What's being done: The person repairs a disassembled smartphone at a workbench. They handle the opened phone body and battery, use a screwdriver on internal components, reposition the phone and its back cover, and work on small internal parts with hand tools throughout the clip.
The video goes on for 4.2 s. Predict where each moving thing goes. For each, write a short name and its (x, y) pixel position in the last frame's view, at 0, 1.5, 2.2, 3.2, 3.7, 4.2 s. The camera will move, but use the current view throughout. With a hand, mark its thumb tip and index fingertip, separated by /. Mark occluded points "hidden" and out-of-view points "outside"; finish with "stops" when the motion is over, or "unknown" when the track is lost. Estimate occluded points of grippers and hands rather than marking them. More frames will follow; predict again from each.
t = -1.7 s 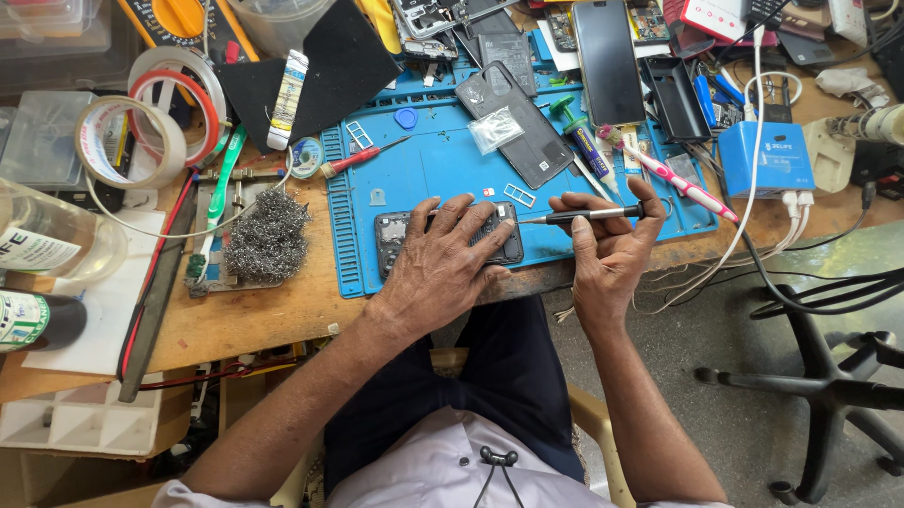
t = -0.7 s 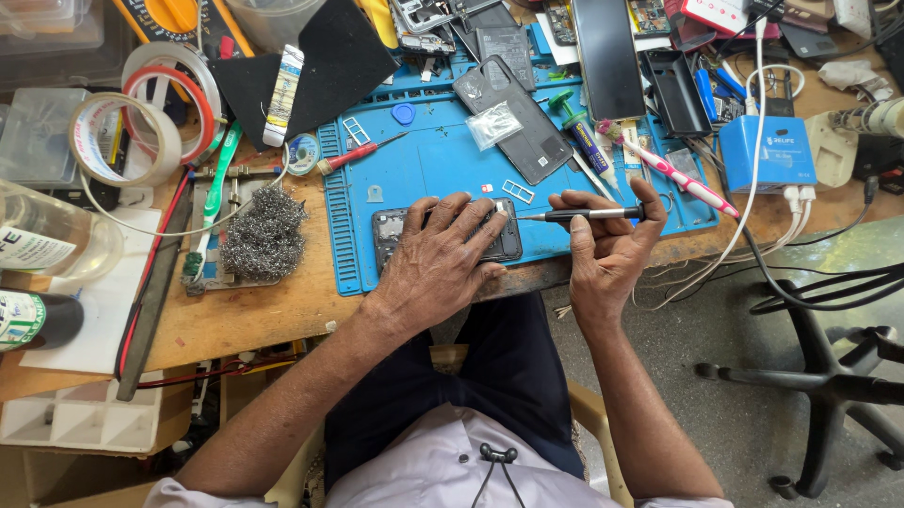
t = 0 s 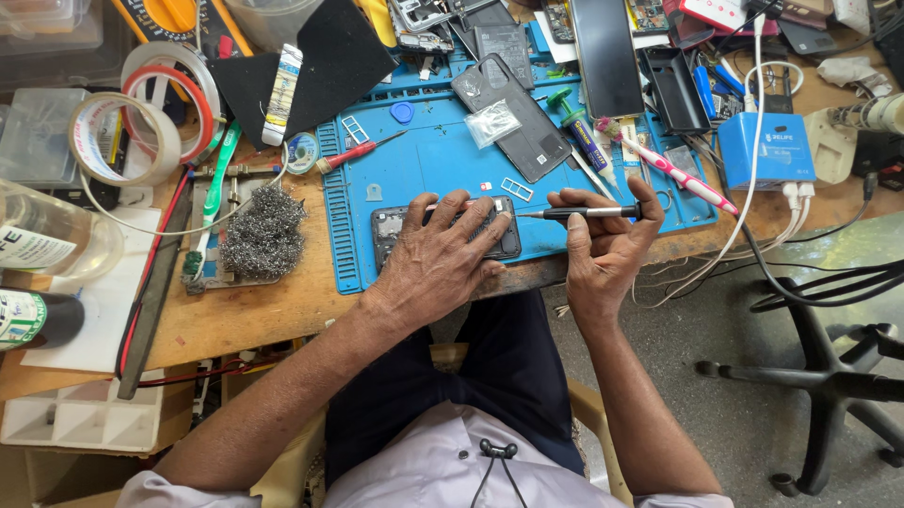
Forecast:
black and silver precision screwdriver: (583, 212) (524, 187) (528, 181) (543, 140) (477, 54) (514, 68)
left hand: (499, 270)/(505, 214) (494, 273)/(500, 212) (424, 264)/(415, 205) (428, 266)/(425, 210) stops
right hand: (576, 218)/(630, 181) (513, 199)/(510, 135) (512, 202)/(514, 139) (516, 160)/(532, 98) (464, 60)/outside (501, 71)/(543, 4)

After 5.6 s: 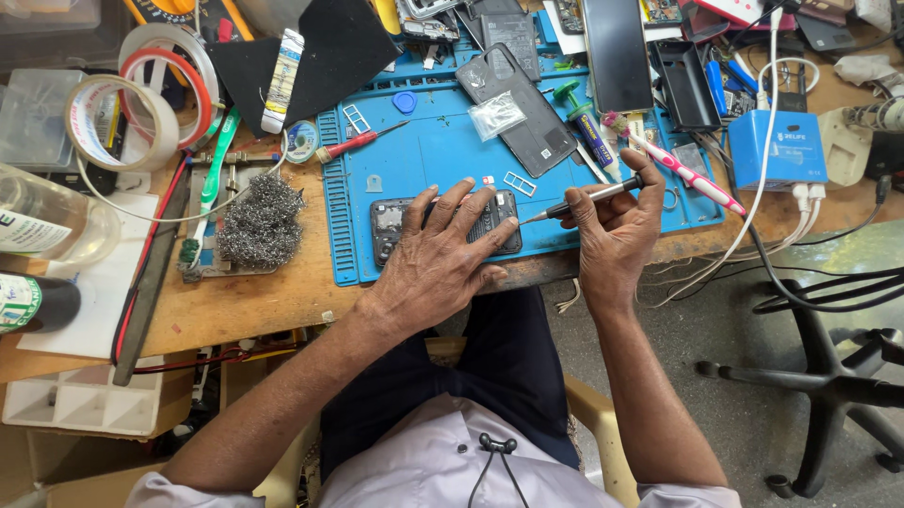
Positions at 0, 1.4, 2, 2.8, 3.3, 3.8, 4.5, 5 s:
black and silver precision screwdriver: (586, 199) (545, 195) (539, 190) (541, 191) (494, 51) (481, 49) (590, 183) (585, 183)
left hand: (502, 277)/(511, 223) (491, 271)/(495, 222) stops
right hand: (568, 193)/(624, 154) (533, 210)/(542, 154) (522, 204)/(535, 150) (522, 210)/(535, 156) (483, 56)/outside (469, 45)/outside (581, 184)/(628, 140) (580, 182)/(623, 141)

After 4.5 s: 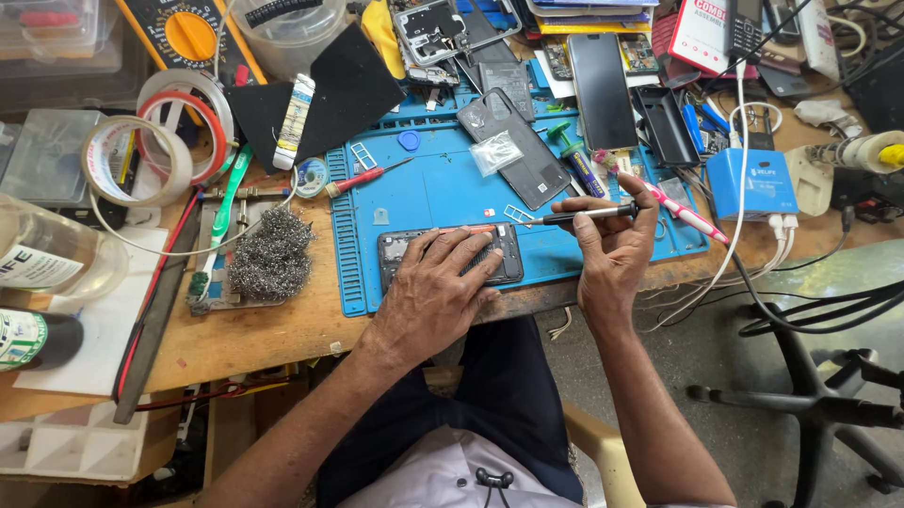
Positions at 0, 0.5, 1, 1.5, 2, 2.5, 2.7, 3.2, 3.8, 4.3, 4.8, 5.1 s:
black and silver precision screwdriver: (586, 214) (582, 214) (583, 216) (581, 218) (579, 222) (578, 222) (558, 215) hidden hidden (540, 193) (536, 195) (564, 139)
left hand: (495, 297)/(497, 252) (496, 297)/(496, 251) (495, 298)/(497, 254) (505, 270)/(500, 225) (509, 272)/(498, 229) (510, 272)/(500, 228) (503, 272)/(498, 231) (478, 270)/(487, 230) (467, 272)/(471, 218) (410, 293)/(391, 223) stops
right hand: (578, 215)/(620, 175) (577, 214)/(616, 176) (579, 216)/(618, 178) (575, 219)/(615, 180) (574, 222)/(616, 186) (572, 223)/(611, 187) (548, 216)/(574, 171) (496, 208)/(519, 143) (507, 212)/(519, 155) (511, 200)/(523, 139) (518, 209)/(529, 150) (539, 150)/(578, 85)

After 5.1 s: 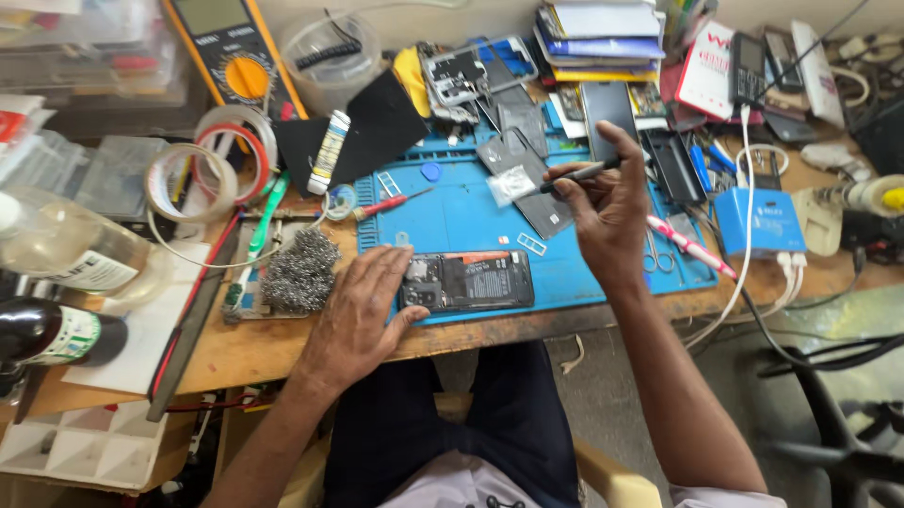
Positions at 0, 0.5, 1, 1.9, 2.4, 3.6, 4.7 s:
black and silver precision screwdriver: (575, 176) (502, 156) (523, 169) (573, 214) (579, 226) (596, 288) (564, 280)
left hand: (424, 311)/(405, 247) (427, 310)/(407, 244) (428, 309)/(408, 245) (490, 237)/(491, 198) (503, 243)/(499, 202) (485, 241)/(490, 208) (498, 310)/(505, 248)
right hand: (552, 185)/(588, 128) (492, 162)/(514, 109) (518, 170)/(557, 118) (563, 216)/(614, 174) (571, 225)/(626, 186) (584, 287)/(638, 250) (544, 290)/(554, 236)

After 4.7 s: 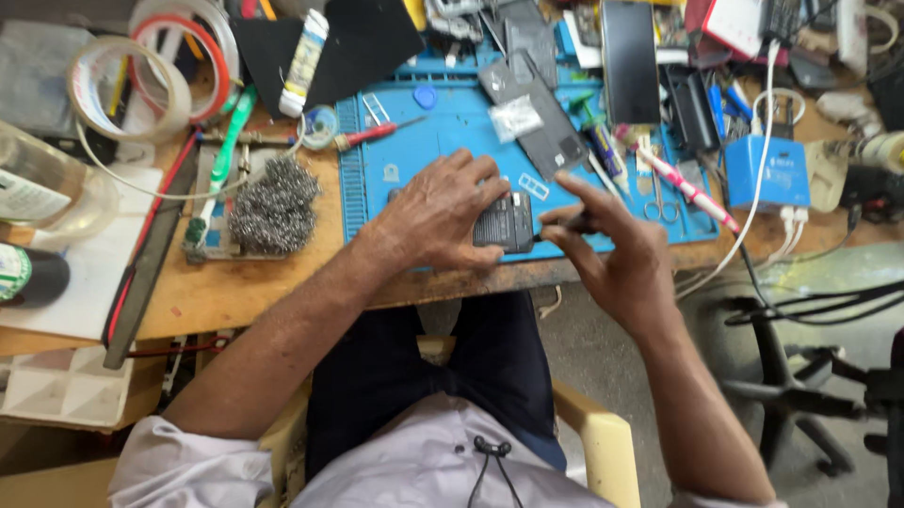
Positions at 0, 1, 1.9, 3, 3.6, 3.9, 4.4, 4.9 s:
black and silver precision screwdriver: (569, 226) (553, 223) (553, 218) (606, 235) (606, 244) (607, 245) (605, 250) (567, 230)
left hand: (493, 256)/(503, 189) (491, 256)/(498, 192) (417, 218)/(439, 55) (443, 246)/(473, 97) (446, 250)/(478, 103) (444, 251)/(478, 106) stops
right hand: (545, 236)/(563, 177) (532, 236)/(553, 172) (543, 225)/(559, 169) (597, 222)/(656, 192) (597, 236)/(655, 211) (598, 238)/(656, 212) (586, 244)/(645, 217) (544, 241)/(564, 183)

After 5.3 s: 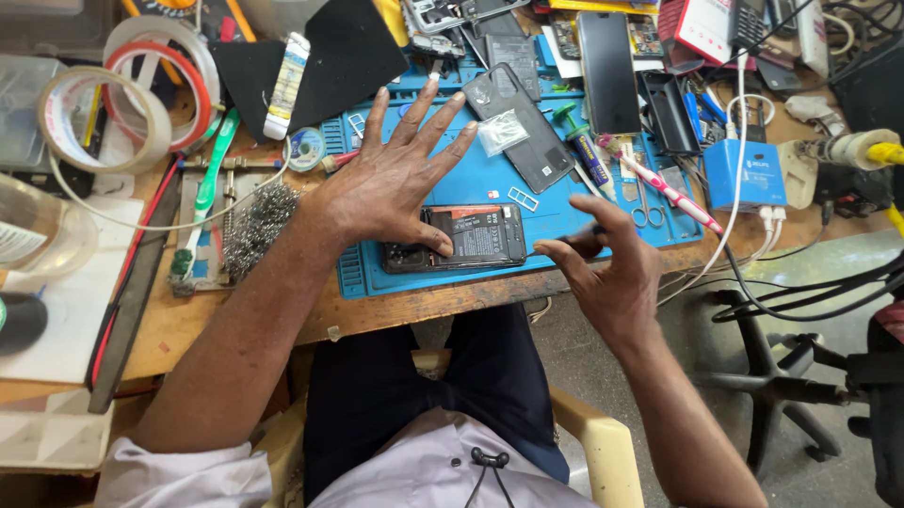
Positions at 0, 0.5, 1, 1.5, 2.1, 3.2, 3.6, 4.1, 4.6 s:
black and silver precision screwdriver: (576, 238) (569, 234) (566, 239) (560, 234) (555, 113) (501, 166) (524, 106) (482, 77) (505, 122)
opened smartphone body with exposed battery: (452, 238) (452, 238) (452, 238) (452, 238) (455, 216) (444, 227) (457, 232) (464, 236) (467, 235)
left hand: (443, 267)/(470, 127) (444, 267)/(469, 129) (414, 190)/(437, 179) (445, 309)/(446, 237) (413, 268)/(390, 193) (377, 246)/(389, 204) (402, 265)/(406, 212) (419, 269)/(412, 199) (416, 275)/(408, 194)
right hand: (547, 247)/(576, 193) (547, 249)/(574, 188) (551, 244)/(573, 182) (542, 244)/(558, 189) (541, 121)/(591, 49) (499, 199)/(494, 188) (509, 121)/(523, 60) (464, 68)/outside (488, 124)/(536, 60)

